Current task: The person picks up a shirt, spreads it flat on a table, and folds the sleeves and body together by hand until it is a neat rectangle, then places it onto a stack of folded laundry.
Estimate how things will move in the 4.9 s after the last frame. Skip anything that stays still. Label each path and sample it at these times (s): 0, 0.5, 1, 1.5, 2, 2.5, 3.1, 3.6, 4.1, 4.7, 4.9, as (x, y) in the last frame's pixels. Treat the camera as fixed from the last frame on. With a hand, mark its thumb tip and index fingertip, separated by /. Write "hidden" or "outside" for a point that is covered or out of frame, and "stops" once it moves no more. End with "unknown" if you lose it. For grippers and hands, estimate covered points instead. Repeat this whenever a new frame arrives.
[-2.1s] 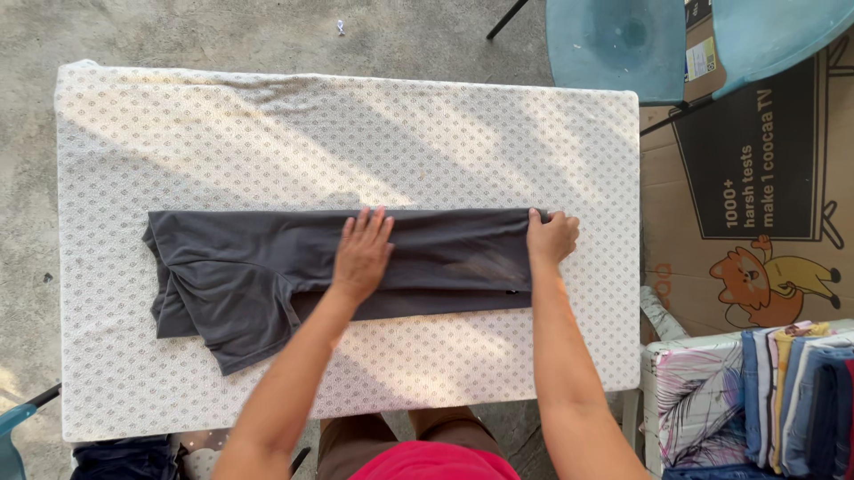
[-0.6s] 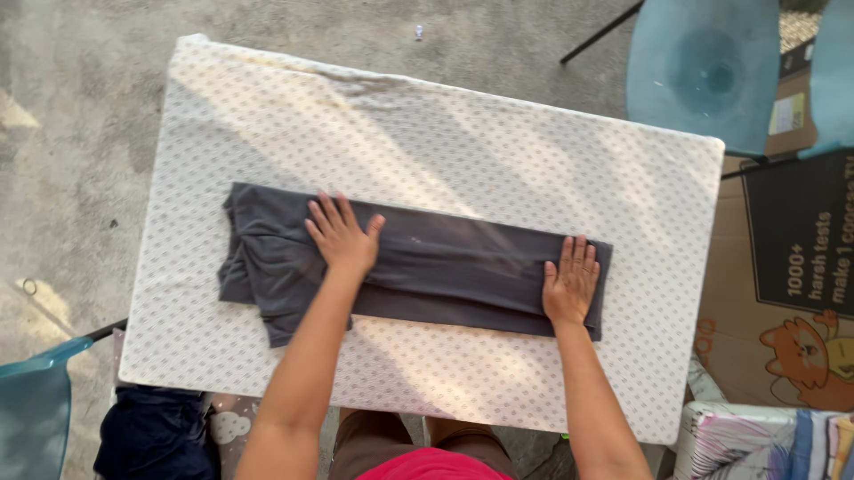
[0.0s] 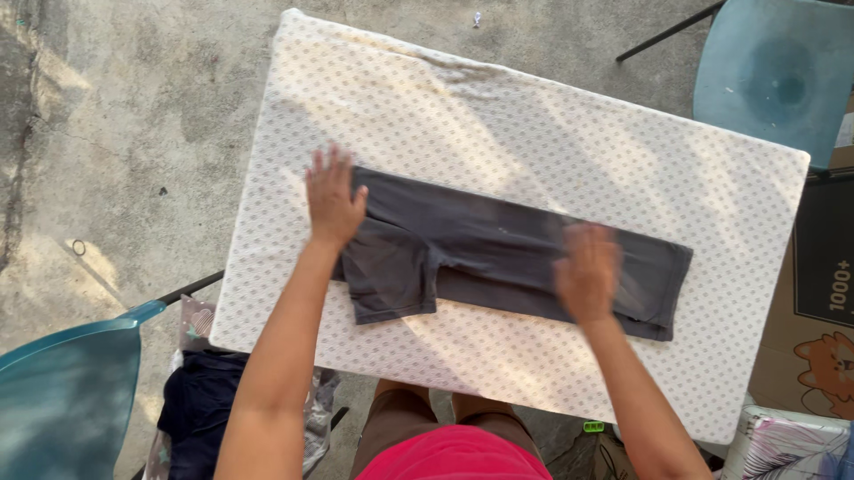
left hand: (368, 190)/(351, 158) (385, 265)/(394, 260) (373, 219)/(365, 241) (346, 204)/(349, 223) (354, 204)/(349, 222) (358, 231)/(343, 214) (400, 248)/(392, 211) (376, 198)/(349, 163) (516, 260)/(524, 227) (627, 304)/(645, 273) (632, 312)/(651, 277)
right hand: (559, 265)/(568, 236) (431, 301)/(407, 287) (434, 218)/(429, 224) (438, 209)/(436, 234) (429, 222)/(436, 230) (431, 254)/(444, 248) (405, 248)/(407, 217) (404, 249)/(414, 214) (550, 262)/(573, 240) (645, 313)/(646, 317) (650, 314)/(652, 318)

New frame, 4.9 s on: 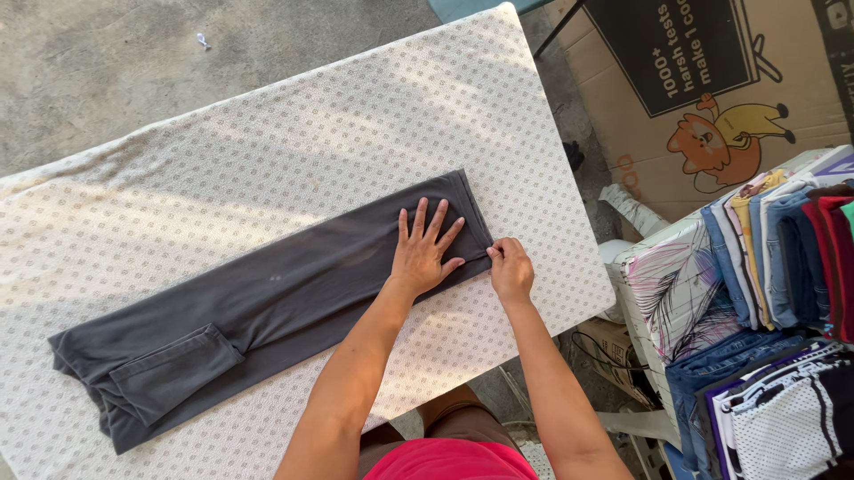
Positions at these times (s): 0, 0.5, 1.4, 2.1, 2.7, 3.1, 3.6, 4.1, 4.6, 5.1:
dark gray T-shirt: (283, 301) (293, 307) (286, 313) (248, 325) (251, 321) (254, 324) (254, 319) (342, 303) (310, 321) (273, 318)
left hand: (464, 263)/(461, 221) (467, 267)/(441, 201) (429, 278)/(410, 215) (316, 289)/(287, 268) (340, 277)/(313, 253) (340, 273)/(305, 248) (354, 291)/(320, 272) (418, 268)/(403, 247) (308, 280)/(352, 260) (208, 302)/(253, 274)
right hand: (490, 248)/(495, 250) (465, 237)/(468, 220) (431, 267)/(432, 236) (348, 274)/(341, 242) (344, 272)/(338, 237) (376, 285)/(388, 250) (372, 276)/(378, 254) (428, 297)/(427, 266) (357, 305)/(349, 273) (272, 324)/(268, 283)

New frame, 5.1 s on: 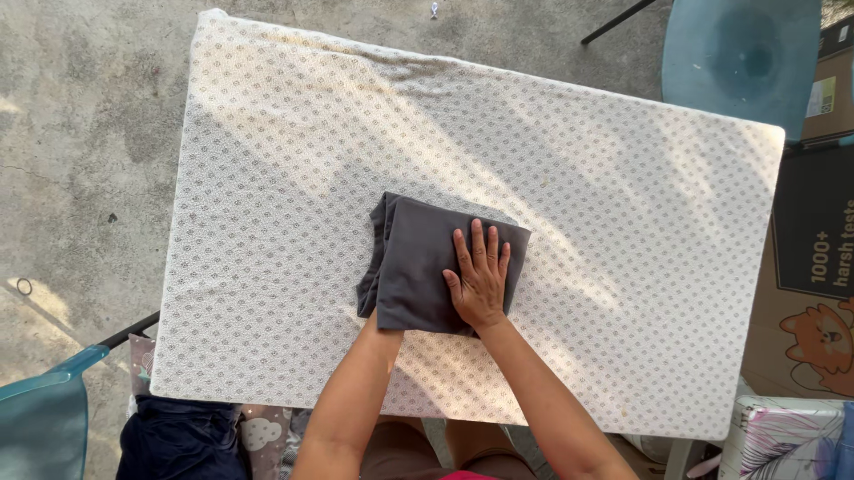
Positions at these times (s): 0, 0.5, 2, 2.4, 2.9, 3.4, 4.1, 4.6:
dark gray T-shirt: (440, 264) (436, 265) (447, 269) (605, 210) (535, 279) (536, 287) (534, 276) (530, 281)
left hand: (396, 220)/(430, 215) (403, 248)/(387, 211) (503, 241)/(501, 215) (533, 180)/(533, 169) (468, 332)/(468, 331) (521, 272)/(520, 243) (536, 248)/(519, 207) (510, 312)/(502, 276)
right hand: (444, 268)/(457, 231) (431, 273)/(440, 235) (491, 303)/(495, 298) (653, 233)/(654, 231) (557, 346)/(557, 341) (542, 282)/(537, 255) (549, 250)/(578, 222) (524, 307)/(540, 277)

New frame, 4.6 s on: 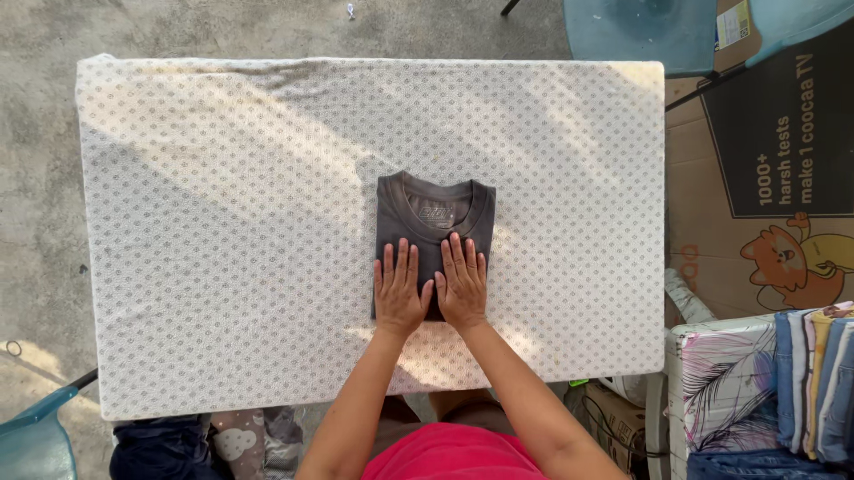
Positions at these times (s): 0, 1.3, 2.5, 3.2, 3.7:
dark gray T-shirt: (434, 247) (458, 306) outside outside outside
left hand: (427, 280)/(410, 247) (424, 275)/(427, 251) (805, 477)/(837, 464) (779, 471)/(826, 464) outside
right hand: (440, 273)/(448, 242) (501, 307)/(508, 279) outside outside outside

